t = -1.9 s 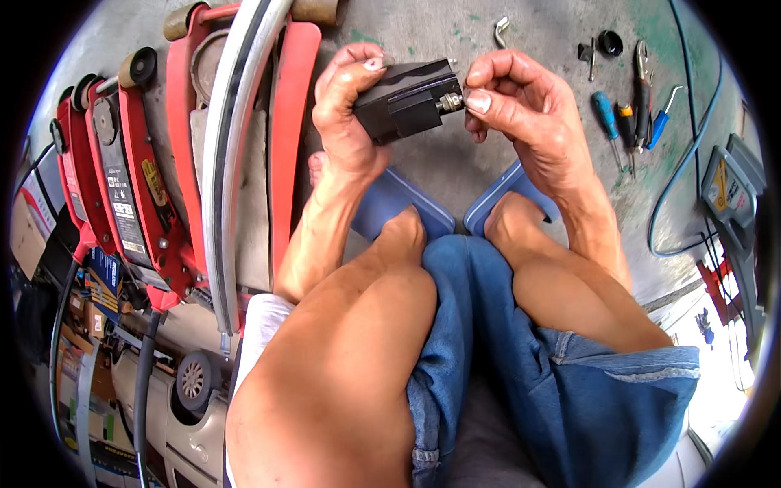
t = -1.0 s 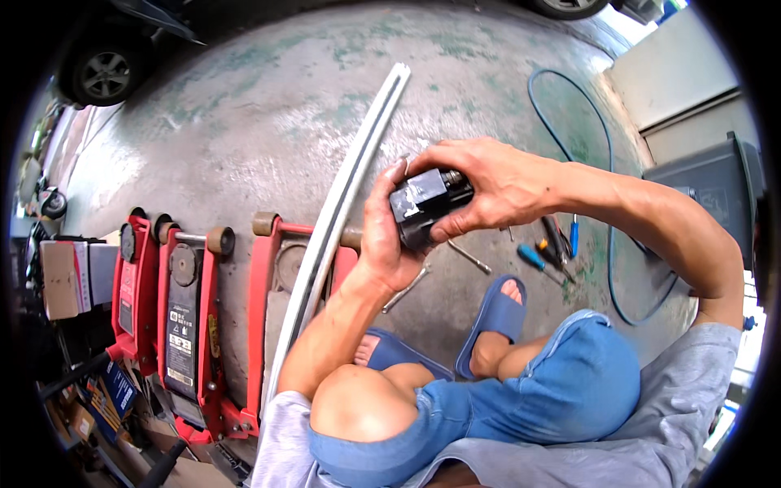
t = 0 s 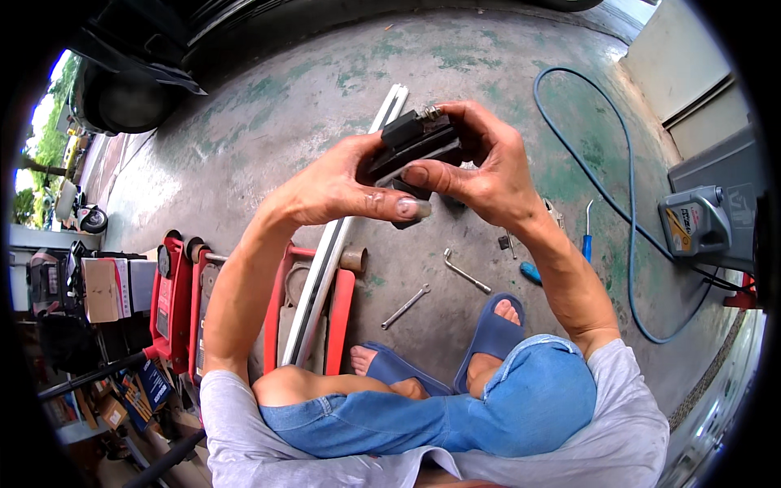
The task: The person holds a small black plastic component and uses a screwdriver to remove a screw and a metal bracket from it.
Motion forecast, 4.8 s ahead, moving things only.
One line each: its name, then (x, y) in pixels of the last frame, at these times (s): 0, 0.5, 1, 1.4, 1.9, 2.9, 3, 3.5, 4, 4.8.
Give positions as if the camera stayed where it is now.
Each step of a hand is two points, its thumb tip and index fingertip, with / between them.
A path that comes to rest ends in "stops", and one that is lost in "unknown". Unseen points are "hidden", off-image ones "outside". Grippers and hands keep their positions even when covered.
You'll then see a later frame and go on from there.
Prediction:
black plastic mount with bolt: (412, 146) (394, 178) (399, 195) (405, 196) (405, 198) (398, 196) (398, 198) (400, 200) (402, 197) (404, 191)
left hand: (416, 212)/(423, 152) (419, 243)/(426, 188) (422, 236)/(430, 191) (424, 230)/(438, 193) (427, 235)/(441, 199) (432, 245)/(432, 196) (431, 247)/(431, 194) (431, 241)/(413, 186) (431, 237)/(413, 177) (424, 228)/(409, 174)
right hand: (407, 178)/(426, 120) (393, 221)/(403, 138) (402, 234)/(405, 145) (414, 214)/(414, 155) (413, 217)/(413, 157) (409, 236)/(405, 163) (411, 238)/(404, 164) (416, 240)/(399, 167) (414, 234)/(403, 163) (413, 226)/(402, 157)

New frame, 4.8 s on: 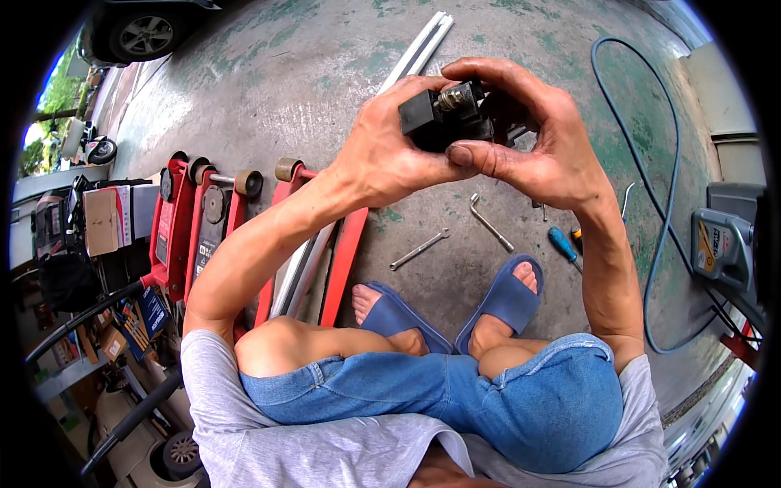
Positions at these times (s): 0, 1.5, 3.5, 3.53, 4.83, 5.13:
black plastic mount with bolt: (447, 116) (446, 115) (434, 103) (437, 101) (428, 105) (431, 105)
left hand: (463, 165)/(453, 99) (470, 167)/(451, 95) (441, 144)/(409, 25) (442, 144)/(408, 24) (459, 168)/(422, 21) (470, 166)/(403, 35)
right hand: (454, 160)/(452, 73) (457, 157)/(452, 77) (489, 126)/(483, 92) (493, 122)/(487, 90) (490, 115)/(473, 80) (490, 117)/(474, 84)

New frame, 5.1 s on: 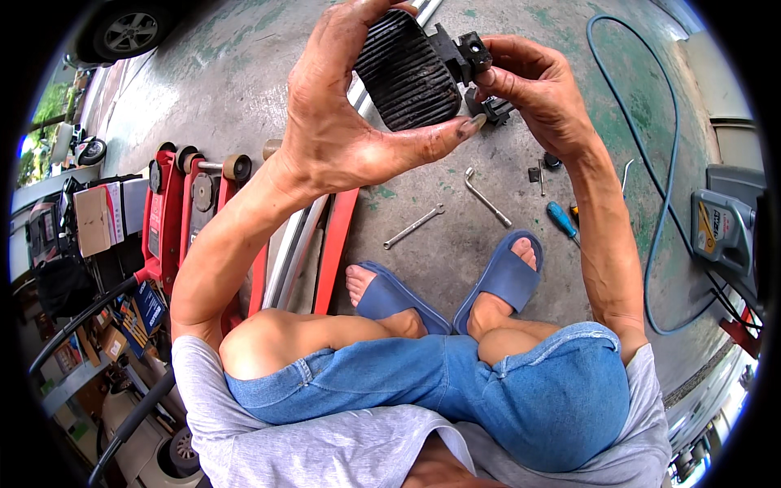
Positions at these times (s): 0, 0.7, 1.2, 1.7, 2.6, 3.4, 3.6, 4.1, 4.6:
black plastic mount with bolt: (417, 68) (415, 68) (414, 70) (414, 74) (413, 71) (415, 73) (413, 72) (411, 77) (423, 119)
left hand: (461, 129)/outside (450, 126)/outside (449, 133)/outside (442, 134)/outside (444, 125)/(394, 3) (461, 147)/outside (457, 133)/outside (434, 128)/(409, 8) (427, 160)/(429, 107)
right hand: (481, 81)/(463, 49) (482, 78)/(467, 48) (480, 79)/(465, 49) (479, 81)/(465, 52) (477, 80)/(463, 51) (478, 82)/(464, 54) (477, 81)/(463, 53) (477, 79)/(465, 55) (457, 102)/(449, 95)

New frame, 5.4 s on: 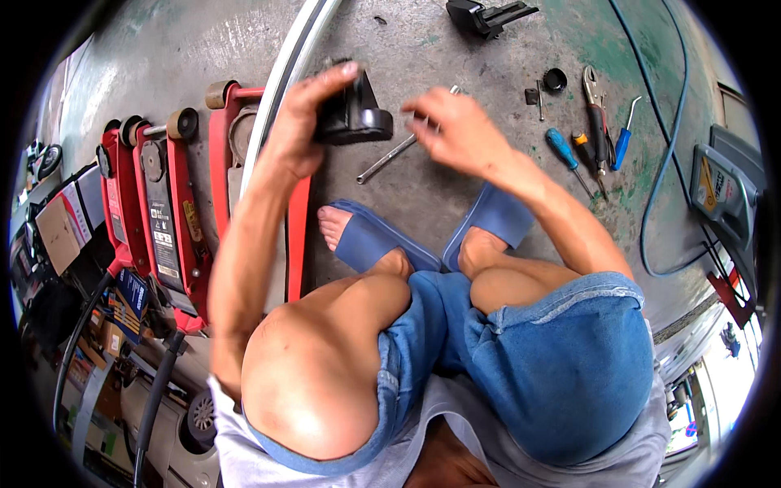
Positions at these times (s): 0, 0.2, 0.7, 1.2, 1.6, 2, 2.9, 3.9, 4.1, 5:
black plastic mount with bolt: (350, 107) (387, 122) (390, 109) (393, 112) (400, 118) (407, 125) (406, 129) (407, 130) (403, 128) (417, 129)
straight silver combination wrench: (389, 156) (374, 168) (427, 134) (429, 133) (448, 123) (427, 134) (422, 136) (421, 136) (416, 132) (428, 137)
left hand: (360, 75)/(367, 82) (393, 117)/(384, 108) (415, 132)/(389, 116) (418, 136)/(375, 117) (420, 139)/(381, 122) (419, 141)/(388, 124) (410, 143)/(386, 127) (413, 147)/(392, 131) (408, 144)/(386, 126) (415, 145)/(400, 116)
right hand: (420, 121)/(413, 108) (402, 175)/(396, 167) (448, 170)/(441, 157) (449, 152)/(449, 131) (461, 134)/(463, 121) (438, 135)/(446, 140) (430, 140)/(439, 148) (426, 142)/(429, 140) (422, 138)/(422, 132) (439, 145)/(441, 136)

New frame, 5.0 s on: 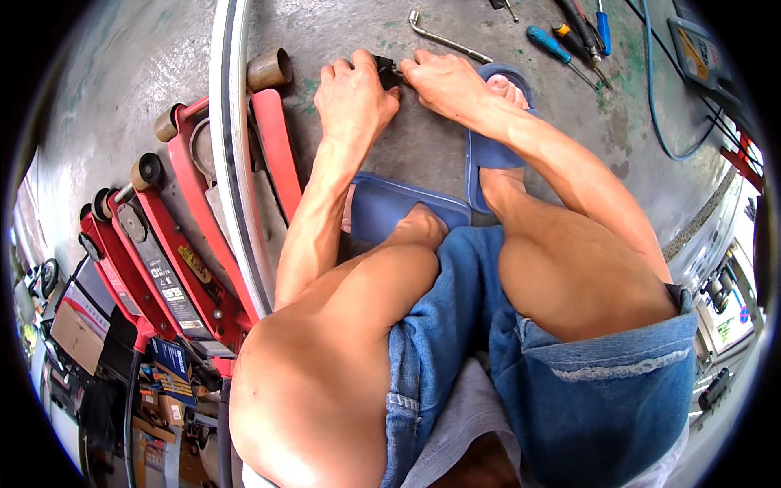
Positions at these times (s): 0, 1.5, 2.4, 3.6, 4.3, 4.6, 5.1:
black plastic mount with bolt: (386, 73) (384, 94) (378, 98) (382, 100) (388, 102) (385, 105) (388, 96)
straight silver combination wrench: (402, 74) (418, 92) stops
L-shaped silver socket wrench: (448, 41) (435, 36) (407, 60) (416, 73) (413, 74) (407, 74) (405, 73)
left hand: (391, 91)/(363, 66) (395, 110)/(363, 81) (397, 106)/(358, 82) (399, 106)/(362, 84) (400, 115)/(365, 91) (398, 116)/(363, 93) (400, 108)/(367, 90)
right hand: (417, 81)/(414, 72) (445, 42)/(447, 28) (416, 65)/(409, 65) (426, 82)/(408, 78) (418, 80)/(412, 97) (408, 80)/(407, 95) (404, 84)/(404, 100)

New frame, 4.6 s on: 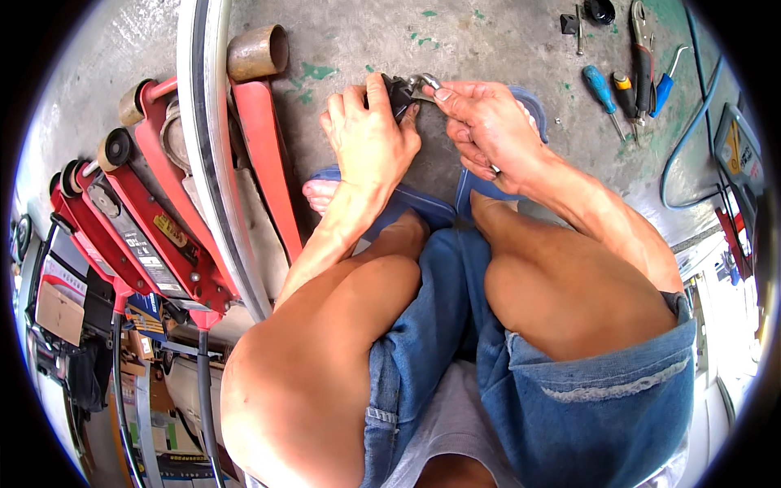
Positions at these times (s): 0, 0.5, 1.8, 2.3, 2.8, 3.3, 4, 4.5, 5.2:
black plastic mount with bolt: (398, 98) (404, 87) (387, 87) (389, 86) (398, 80) (406, 98) (412, 116) (410, 109) (414, 106)
L-shaped silver socket wrench: (438, 88) (435, 87) (435, 61) (431, 59) (439, 57) (450, 82) (465, 105) (456, 106) (445, 103)
left hand: (410, 112)/(376, 77) (414, 102)/(381, 74) (410, 99)/(370, 73) (412, 98)/(371, 69) (416, 96)/(381, 74) (421, 107)/(384, 77) (425, 120)/(393, 102) (423, 116)/(390, 97) (425, 113)/(393, 96)
right hand: (437, 94)/(430, 109) (429, 95)/(426, 118) (444, 69)/(434, 61) (461, 75)/(438, 55) (465, 77)/(450, 58) (464, 89)/(469, 96) (461, 108)/(479, 134) (456, 112)/(473, 147) (452, 110)/(458, 149)

